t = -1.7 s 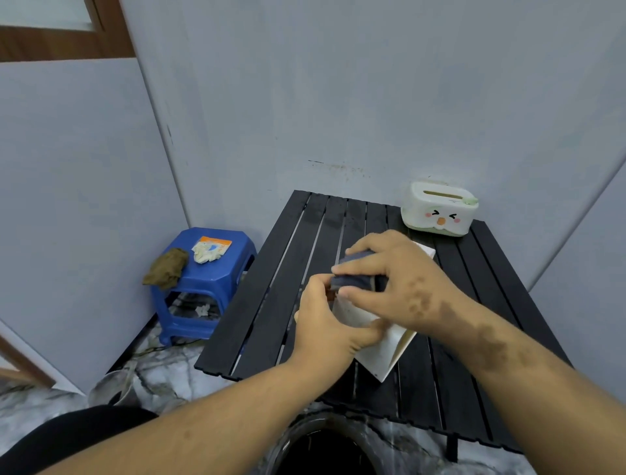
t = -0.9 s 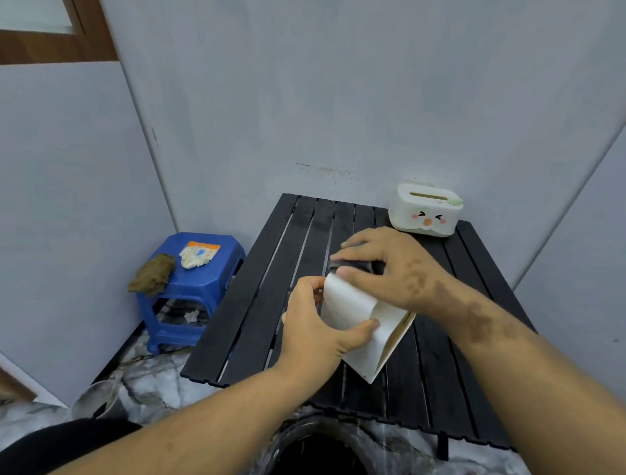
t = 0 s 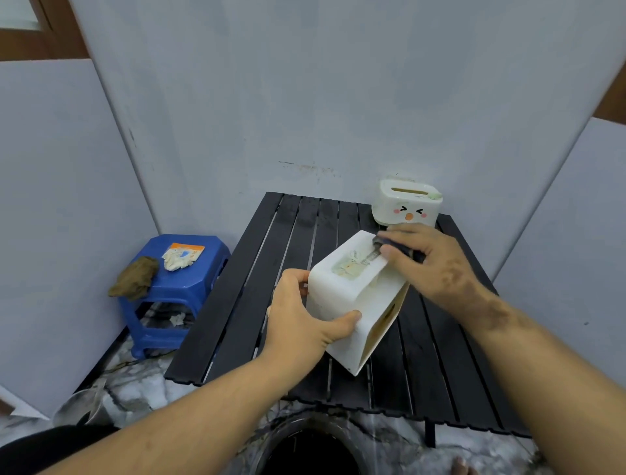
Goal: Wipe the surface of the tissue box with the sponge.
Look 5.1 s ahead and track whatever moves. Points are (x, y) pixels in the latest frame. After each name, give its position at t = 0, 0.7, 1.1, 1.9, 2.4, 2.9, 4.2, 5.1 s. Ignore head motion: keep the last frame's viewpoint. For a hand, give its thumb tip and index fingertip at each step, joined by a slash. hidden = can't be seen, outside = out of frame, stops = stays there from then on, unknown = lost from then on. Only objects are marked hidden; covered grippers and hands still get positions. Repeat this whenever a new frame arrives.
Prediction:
plain white tissue box with side pocket: (358, 297) (358, 298) (358, 306) (372, 306) (371, 309) (375, 275) (346, 273) (352, 273)
dark blue-grey sponge: (397, 249) (381, 255) (353, 247) (427, 292) (416, 307) (459, 264) (374, 263) (360, 251)
left hand: (357, 319)/(321, 282) (358, 317)/(322, 281) (359, 318)/(321, 282) (378, 330)/(337, 270) (330, 271)/(392, 294) (317, 287)/(346, 233) (343, 307)/(312, 276) (351, 318)/(318, 278)
right hand: (383, 247)/(377, 234) (364, 257)/(356, 247) (337, 249)/(328, 241) (419, 299)/(413, 276) (408, 320)/(405, 293) (443, 273)/(449, 250) (359, 267)/(356, 250) (344, 256)/(339, 242)

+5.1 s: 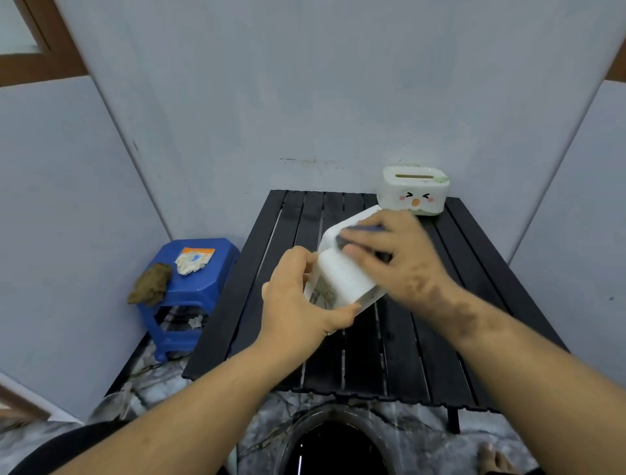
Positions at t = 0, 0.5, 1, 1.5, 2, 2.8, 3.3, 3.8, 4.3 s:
plain white tissue box with side pocket: (356, 262) (362, 264) (362, 267) (367, 273) (367, 270) (361, 271) (353, 272) (367, 274) (367, 270)
dark blue-grey sponge: (363, 240) (399, 221) (352, 240) (393, 215) (416, 240) (422, 254) (373, 257) (358, 245) (434, 258)
left hand: (359, 308)/(322, 270) (363, 317)/(330, 274) (360, 317)/(329, 274) (364, 324)/(339, 271) (362, 317)/(333, 271) (355, 304)/(327, 271) (355, 301)/(320, 275) (368, 320)/(335, 278) (343, 293)/(322, 254)
right hand: (347, 246)/(341, 233) (384, 213)/(380, 204) (338, 248)/(333, 233) (374, 212)/(369, 201) (402, 236)/(396, 223) (410, 264)/(402, 247) (363, 251)/(351, 245) (345, 255)/(338, 245) (420, 255)/(414, 240)

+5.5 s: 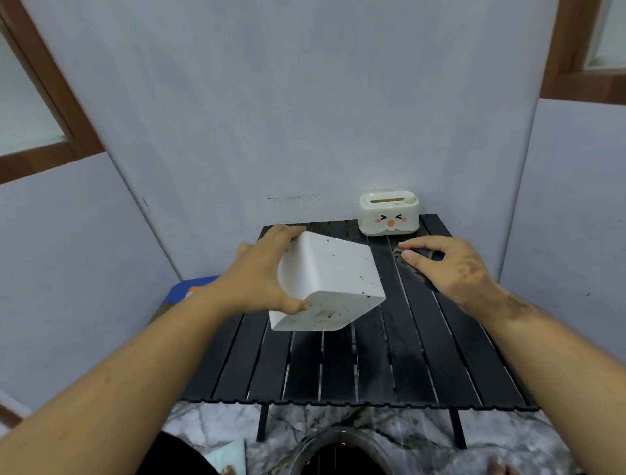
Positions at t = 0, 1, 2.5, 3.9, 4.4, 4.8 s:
plain white tissue box with side pocket: (328, 281) (319, 289) (322, 299) (331, 288) (333, 289) (337, 293)
dark blue-grey sponge: (416, 262) (323, 282) (340, 255) (323, 312) (324, 317) (396, 279)
left hand: (309, 307)/(305, 230) (323, 338)/(293, 277) (330, 344)/(296, 275) (327, 339)/(298, 277) (324, 341)/(299, 274) (324, 328)/(299, 256)
right hand: (404, 255)/(400, 246) (311, 294)/(305, 283) (325, 251)/(322, 245) (317, 324)/(306, 315) (314, 332)/(305, 325) (385, 281)/(379, 265)

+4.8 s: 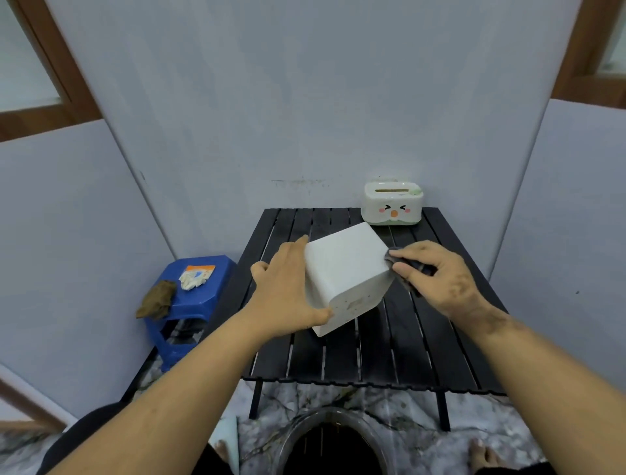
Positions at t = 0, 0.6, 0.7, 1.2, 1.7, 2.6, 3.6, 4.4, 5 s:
plain white tissue box with side pocket: (348, 276) (347, 274) (343, 270) (314, 291) (324, 275) (331, 284) (327, 285) (325, 282) (340, 283)
dark blue-grey sponge: (407, 266) (419, 268) (426, 265) (393, 272) (307, 293) (320, 264) (341, 264) (358, 278) (313, 264)
left hand: (335, 310)/(312, 239) (369, 278)/(361, 223) (355, 278)/(355, 210) (294, 324)/(273, 246) (313, 325)/(273, 256) (332, 333)/(283, 266) (329, 334)/(287, 264) (322, 324)/(281, 256) (336, 332)/(298, 265)
right hand: (396, 267)/(391, 252) (406, 264)/(403, 250) (415, 261)/(411, 248) (382, 270)/(376, 258) (292, 308)/(287, 299) (306, 270)/(303, 263) (329, 271)/(324, 263) (348, 287)/(340, 278) (299, 274)/(297, 264)

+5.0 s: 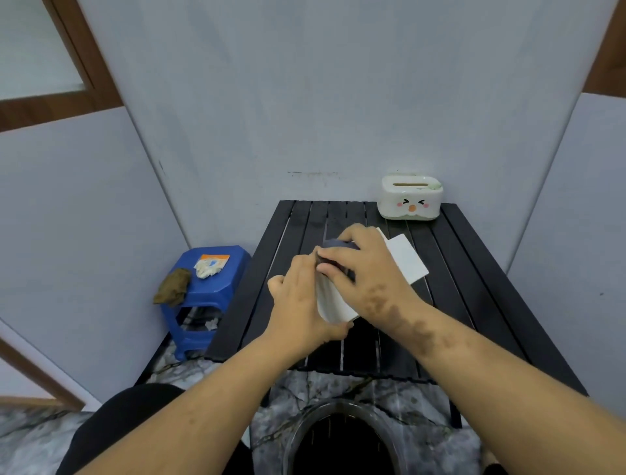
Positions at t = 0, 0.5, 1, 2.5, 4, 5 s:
plain white tissue box with side pocket: (364, 274) (368, 273) (366, 276) (344, 266) (349, 268) (344, 283)
dark blue-grey sponge: (338, 254) (418, 251) (411, 260) (375, 257) (373, 234) (400, 252)
left hand: (358, 323)/(321, 254) (353, 316)/(320, 239) (361, 316)/(355, 228) (353, 309)/(334, 237) (353, 311)/(328, 230) (329, 327)/(308, 266)
right hand: (324, 263)/(321, 253) (404, 247)/(402, 236) (394, 266)/(391, 256) (361, 266)/(360, 252) (356, 244)/(354, 232) (380, 247)/(378, 245)

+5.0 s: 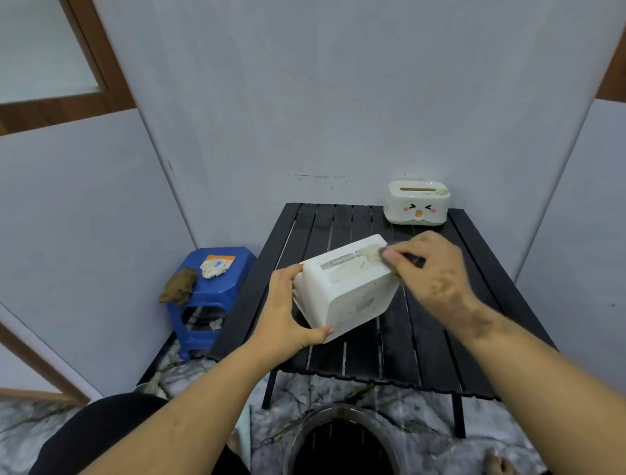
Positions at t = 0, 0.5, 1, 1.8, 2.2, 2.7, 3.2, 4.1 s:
plain white tissue box with side pocket: (348, 287) (350, 287) (353, 285) (366, 288) (365, 285) (372, 287) (367, 288) (372, 285)
dark blue-grey sponge: (405, 258) (367, 259) (381, 255) (407, 241) (390, 237) (335, 258) (383, 241) (352, 315)
left hand: (332, 331)/(312, 269) (341, 334)/(319, 271) (340, 332)/(323, 270) (341, 305)/(317, 245) (341, 295)/(319, 242) (344, 298)/(324, 246) (341, 293)/(319, 245) (341, 293)/(321, 245)
right hand: (385, 252)/(382, 250) (350, 261)/(347, 257) (368, 255)/(365, 253) (395, 246)/(400, 226) (378, 246)/(380, 230) (330, 269)/(320, 256) (376, 245)/(370, 234) (345, 332)/(332, 316)

